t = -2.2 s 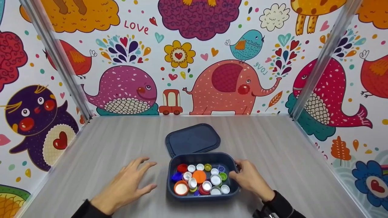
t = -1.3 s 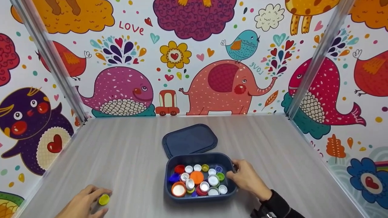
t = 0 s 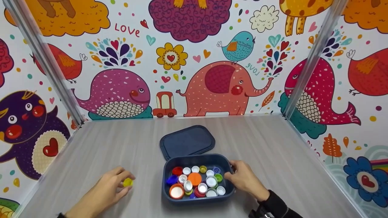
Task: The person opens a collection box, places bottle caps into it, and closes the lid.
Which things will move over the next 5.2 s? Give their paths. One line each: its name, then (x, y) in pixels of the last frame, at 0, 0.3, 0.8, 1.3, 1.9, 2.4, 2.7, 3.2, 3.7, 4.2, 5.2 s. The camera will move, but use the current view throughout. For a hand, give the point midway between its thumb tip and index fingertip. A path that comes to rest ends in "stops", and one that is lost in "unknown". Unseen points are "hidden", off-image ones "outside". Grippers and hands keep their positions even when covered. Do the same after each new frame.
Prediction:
small yellow bottle cap: (127, 182) (147, 172) (178, 168) (190, 171) (196, 174) stops
left hand: (134, 188) (153, 179) (183, 174) (194, 177) (196, 177) (194, 176) (188, 167) (176, 150) (165, 147) (159, 151) (161, 142)

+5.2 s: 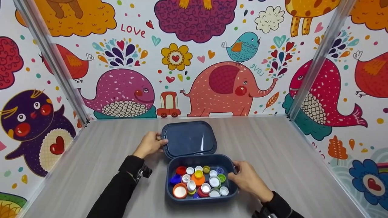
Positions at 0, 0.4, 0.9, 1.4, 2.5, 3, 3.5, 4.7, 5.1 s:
dark blue plastic lid: (189, 139) (186, 132) (190, 131) (204, 146) (202, 164) (201, 174) stops
left hand: (165, 142) (165, 140) (165, 142) (174, 156) (171, 161) (171, 167) (173, 168) (175, 163) (180, 162)
right hand: (228, 178) (228, 177) (233, 154) (230, 138) (231, 155) (230, 167) (230, 168) (229, 164) (229, 160)

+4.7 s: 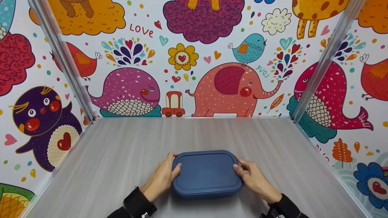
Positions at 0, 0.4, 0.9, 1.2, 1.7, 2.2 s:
left hand: (180, 162) (185, 160) (198, 167) (199, 165) (198, 167) (188, 162)
right hand: (234, 164) (233, 160) (217, 162) (219, 161) (220, 161) (228, 159)

